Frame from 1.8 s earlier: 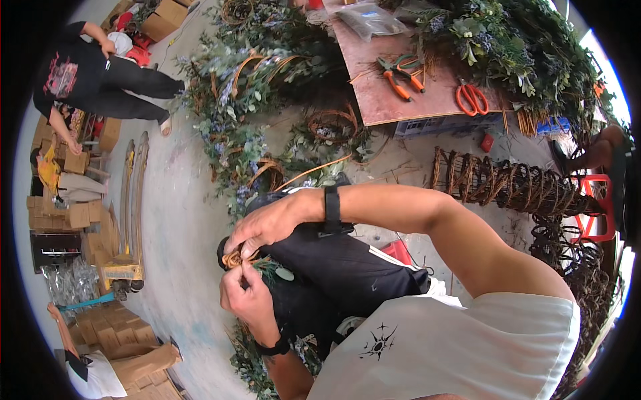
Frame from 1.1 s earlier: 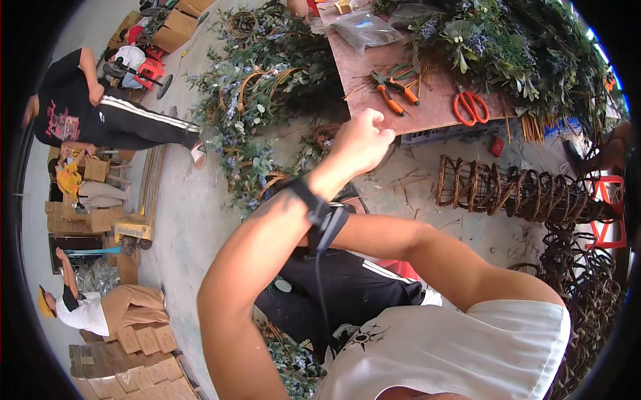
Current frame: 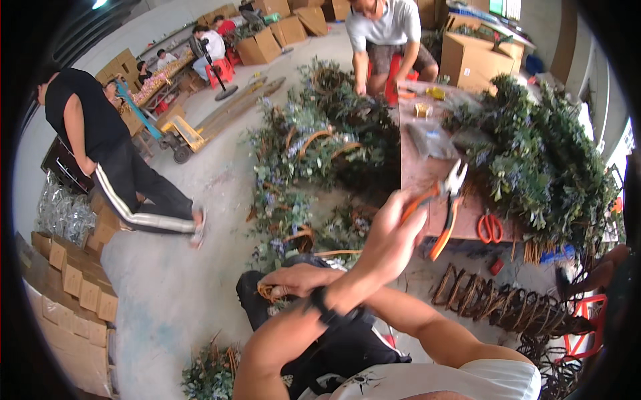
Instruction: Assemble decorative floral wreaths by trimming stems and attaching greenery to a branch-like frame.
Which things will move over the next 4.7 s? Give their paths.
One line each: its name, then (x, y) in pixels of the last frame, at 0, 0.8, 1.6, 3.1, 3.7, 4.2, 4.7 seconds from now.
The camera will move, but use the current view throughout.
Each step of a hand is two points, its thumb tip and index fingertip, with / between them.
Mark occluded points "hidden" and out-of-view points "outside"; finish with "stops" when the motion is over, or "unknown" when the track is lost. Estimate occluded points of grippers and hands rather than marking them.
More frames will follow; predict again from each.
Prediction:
orange-handled pliers: (446, 197) (270, 333) (268, 328) (276, 330) (274, 330) (267, 340) (269, 329)
left hand: (421, 208)/(424, 202) (263, 359)/(287, 334) (282, 332)/(267, 325) (282, 340)/(282, 343) (276, 343)/(275, 349) (271, 359)/(267, 352) (266, 350)/(256, 341)
right hand: (277, 296)/(263, 281) (282, 290)/(270, 281) (279, 291)/(268, 280) (282, 297)/(269, 282) (274, 311)/(268, 289) (275, 300)/(276, 293) (286, 316)/(272, 285)

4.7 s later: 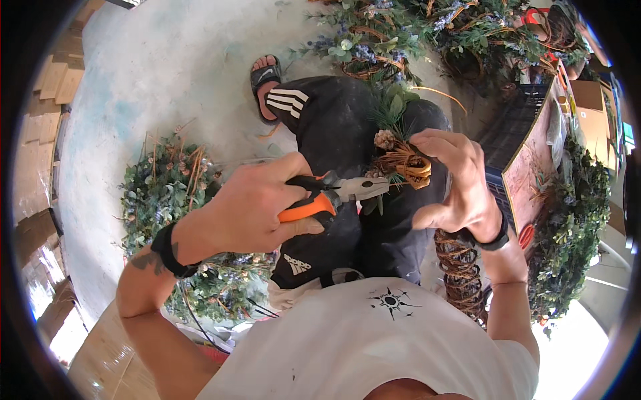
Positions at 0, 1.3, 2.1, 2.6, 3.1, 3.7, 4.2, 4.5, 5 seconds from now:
orange-handled pliers: (329, 194) (328, 178) (316, 185) (345, 159) (360, 123) (409, 131) (401, 128) (411, 107) (361, 129)
twig frame with greenery and pinecones: (401, 162) (401, 159) (403, 166) (414, 168) (419, 158) (428, 160) stops
left hand: (312, 233)/(297, 205) (292, 218)/(284, 191) (284, 209)/(272, 189) (309, 180)/(295, 161) (320, 128)/(310, 119) (409, 163)/(408, 147) (412, 154)/(408, 150) (417, 142)/(414, 140) (342, 133)/(345, 121)
right hand: (397, 209)/(415, 149) (366, 181)/(388, 138) (379, 166)/(391, 155) (399, 198)/(397, 172) (417, 163)/(429, 132) (420, 166)/(435, 140) (418, 166)/(439, 144) (418, 167)/(437, 146) (423, 165)/(439, 145)

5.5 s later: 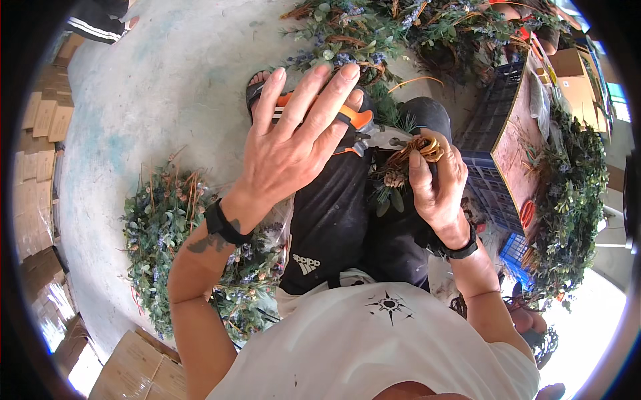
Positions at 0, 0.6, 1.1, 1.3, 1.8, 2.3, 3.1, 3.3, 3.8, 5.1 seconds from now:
orange-handled pliers: (361, 133) (368, 127) (331, 129) (341, 135) (350, 141) (361, 143) (356, 155) (345, 143) (352, 144) (353, 145)
left hand: (333, 120)/(339, 101) (323, 122)/(317, 110) (317, 161)/(313, 153) (316, 135)/(313, 121) (317, 125)/(332, 94) (328, 124)/(344, 93) (328, 137)/(313, 138) (319, 174)/(310, 169) (330, 141)/(328, 131) (329, 171)/(314, 168)
right hand: (411, 154)/(422, 131) (410, 157)/(421, 131) (407, 160)/(419, 135) (409, 160)/(420, 135) (407, 162)/(417, 136) (406, 162)/(417, 135) (406, 163)/(415, 136) (406, 162)/(417, 134) (409, 162)/(418, 136) (406, 167)/(416, 137)

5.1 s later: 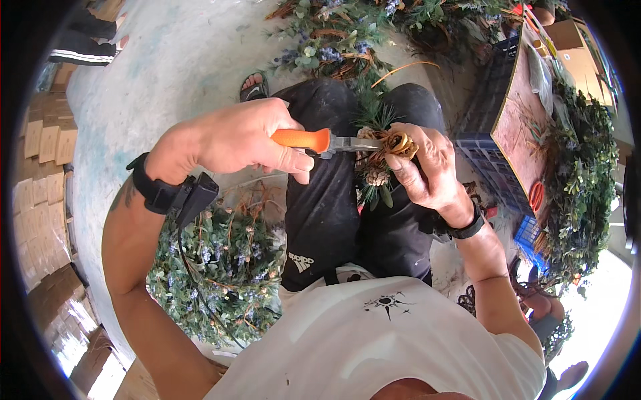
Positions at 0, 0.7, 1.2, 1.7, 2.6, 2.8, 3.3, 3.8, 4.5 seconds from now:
orange-handled pliers: (327, 143) (376, 102) (333, 148) (342, 161) (350, 155) (350, 156) (249, 103) (346, 178) (351, 180)
left hand: (302, 173)/(291, 171) (382, 135)/(374, 136) (339, 171)/(338, 164) (350, 190)/(353, 192) (359, 172)/(342, 172) (351, 177)/(341, 179) (289, 127)/(274, 121) (354, 201)/(341, 182) (360, 200)/(348, 182)

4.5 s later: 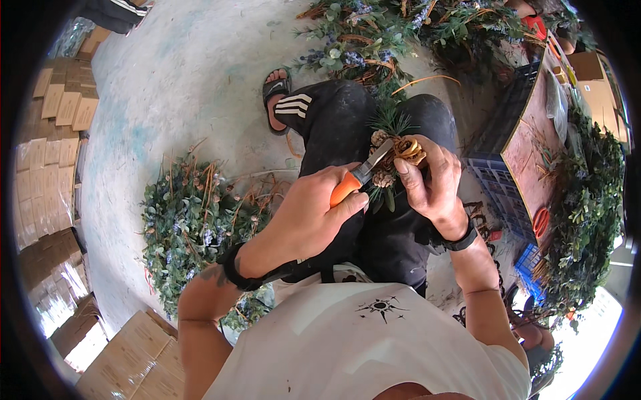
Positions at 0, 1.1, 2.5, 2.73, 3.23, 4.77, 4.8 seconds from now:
orange-handled pliers: (358, 177) (360, 165) (455, 228) (413, 268) (381, 295) (433, 135) (438, 131)
twig frame with greenery and pinecones: (400, 153) (403, 155) (397, 151) (395, 153) (389, 154) (378, 152) (377, 152)
left hand: (364, 197)/(355, 179) (361, 183)/(347, 185) (410, 233)/(412, 194) (408, 168)/(406, 130) (407, 164)/(406, 141) (396, 160)/(394, 142) (393, 163)/(391, 144)
right hand: (392, 162)/(409, 137) (405, 167)/(416, 140) (428, 256)/(430, 205) (410, 283)/(390, 241) (385, 331)/(360, 270) (443, 177)/(426, 135) (450, 177)/(442, 133)

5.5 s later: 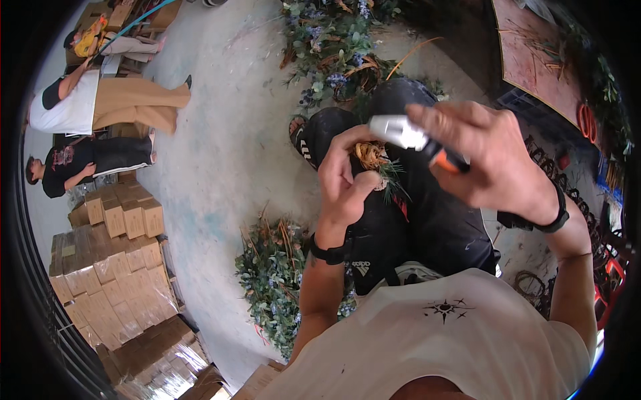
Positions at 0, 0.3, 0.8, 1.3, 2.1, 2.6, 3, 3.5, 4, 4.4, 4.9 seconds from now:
orange-handled pliers: (427, 146) (412, 157) (393, 109) (376, 108) (397, 122) (403, 37) (424, 110) (432, 49) (442, 24) (549, 68) (555, 83)
twig frame with greenery and pinecones: (372, 157) (373, 157) (372, 162) (372, 164) (373, 156) (377, 159) (375, 160) (378, 159) (380, 158) (378, 172) (376, 158)
left hand: (376, 165)/(376, 138) (372, 164)/(377, 137) (371, 163)/(379, 147) (368, 165)/(380, 149) (376, 165)/(373, 134) (366, 159)/(389, 144) (364, 159)/(387, 145) (365, 157)/(388, 146) (368, 154)/(390, 140) (381, 159)/(375, 141) (378, 159)/(369, 136)
right hand: (449, 170)/(409, 117) (426, 196)/(398, 129) (422, 126)/(376, 90) (394, 102)/(358, 86) (422, 125)/(370, 94) (432, 101)/(377, 57) (453, 124)/(396, 96) (469, 117)/(404, 94) (473, 75)/(401, 20) (544, 85)/(540, 48) (552, 92)/(555, 71)

